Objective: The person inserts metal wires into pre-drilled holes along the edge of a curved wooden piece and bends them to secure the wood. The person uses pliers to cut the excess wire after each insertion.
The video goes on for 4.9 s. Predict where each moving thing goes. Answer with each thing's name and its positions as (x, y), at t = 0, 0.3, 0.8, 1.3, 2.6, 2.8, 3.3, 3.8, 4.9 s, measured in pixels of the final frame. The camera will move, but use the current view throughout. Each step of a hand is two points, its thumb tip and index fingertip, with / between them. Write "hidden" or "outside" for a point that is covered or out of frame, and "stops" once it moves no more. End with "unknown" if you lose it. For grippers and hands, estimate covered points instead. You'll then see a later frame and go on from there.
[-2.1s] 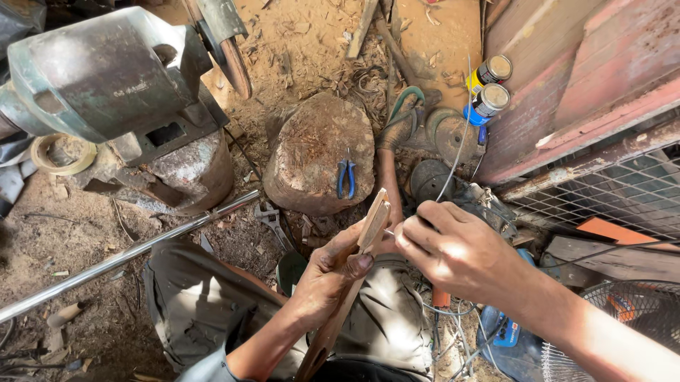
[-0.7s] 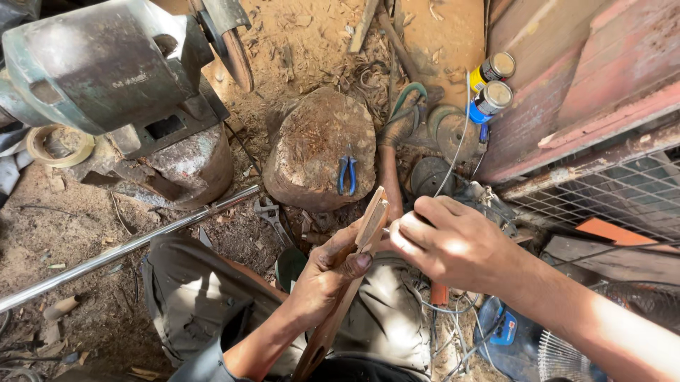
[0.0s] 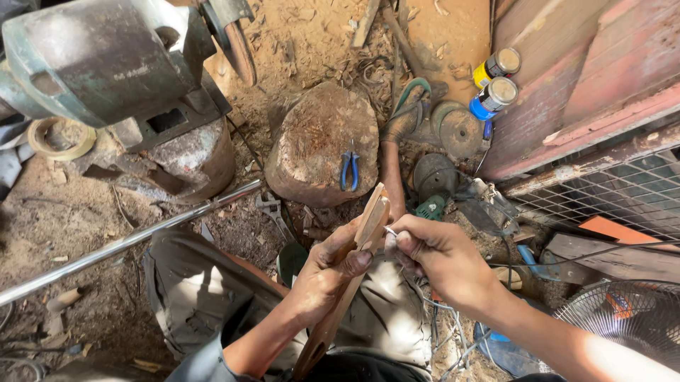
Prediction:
curved wooden piece: (348, 276) (351, 280) (352, 282) (439, 254) (305, 142) (267, 156) (283, 185) stops
thin metal wire: (421, 292) (454, 180) (450, 192) (453, 191) (273, 112) (180, 114) (240, 183) (217, 190) (225, 170)
blue-handled pliers: (350, 168) (350, 168) (350, 168) (350, 168) (350, 168) (350, 168) (360, 172) (317, 234) (274, 262)
left hand: (369, 257)/(377, 217) (372, 259)/(379, 221) (380, 262)/(390, 228) (433, 290)/(426, 253) (237, 173)/(234, 153) (161, 187)/(163, 182) (255, 229)/(257, 222) (242, 196)/(258, 219) (249, 200)/(261, 216)
right hand: (401, 249)/(385, 244) (420, 252)/(402, 232) (423, 253)/(412, 234) (488, 266)/(465, 249) (396, 146)/(402, 105) (411, 142)/(417, 137) (352, 180)/(366, 178) (317, 248)/(316, 241) (296, 254)/(285, 282)

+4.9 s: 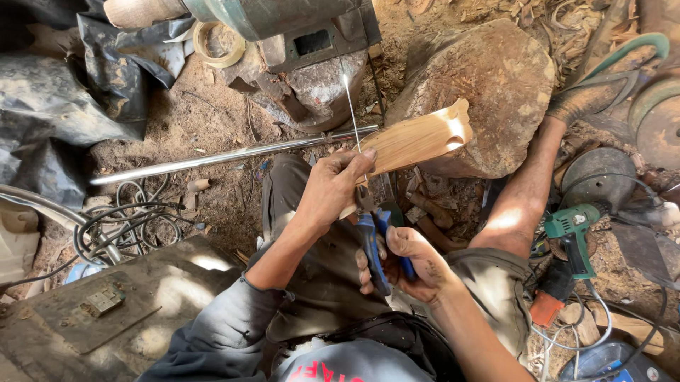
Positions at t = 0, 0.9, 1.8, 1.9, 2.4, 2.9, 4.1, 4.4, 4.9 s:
curved wooden piece: (404, 144) (404, 145) (407, 145) (406, 145) (413, 145) (421, 139) (411, 154) stops
thin metal wire: (352, 112) (356, 118) (360, 110) (358, 116) (350, 84) (360, 76) (377, 137) (377, 140) (396, 166)
blue-handled pliers: (376, 233) (370, 234) (373, 234) (371, 234) (499, 157) (481, 136) stops
left hand: (368, 153)/(372, 171) (370, 161)/(369, 176) (375, 165)/(371, 174) (371, 164)/(368, 185) (381, 161)/(370, 182) (399, 146)/(404, 157) (404, 169)/(389, 167) (401, 168)/(394, 178) (404, 170)/(398, 174)
right hand: (398, 228)/(377, 250) (391, 228)/(379, 255) (381, 227)/(363, 242) (382, 228)/(361, 237) (475, 160)/(485, 165) (410, 184)/(400, 167) (402, 214)/(388, 208) (397, 220)/(390, 218) (394, 215)/(386, 212)

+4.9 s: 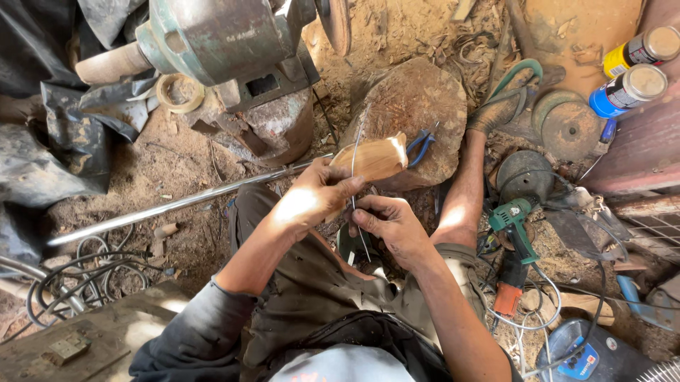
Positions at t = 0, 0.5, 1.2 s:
thin metal wire: (353, 175) (348, 182) (366, 170)
left hand: (359, 177)/(356, 183) (352, 173)/(347, 174) (341, 169)/(343, 152)
right hand: (357, 218)/(350, 218) (352, 217)/(349, 214) (377, 211)/(364, 192)

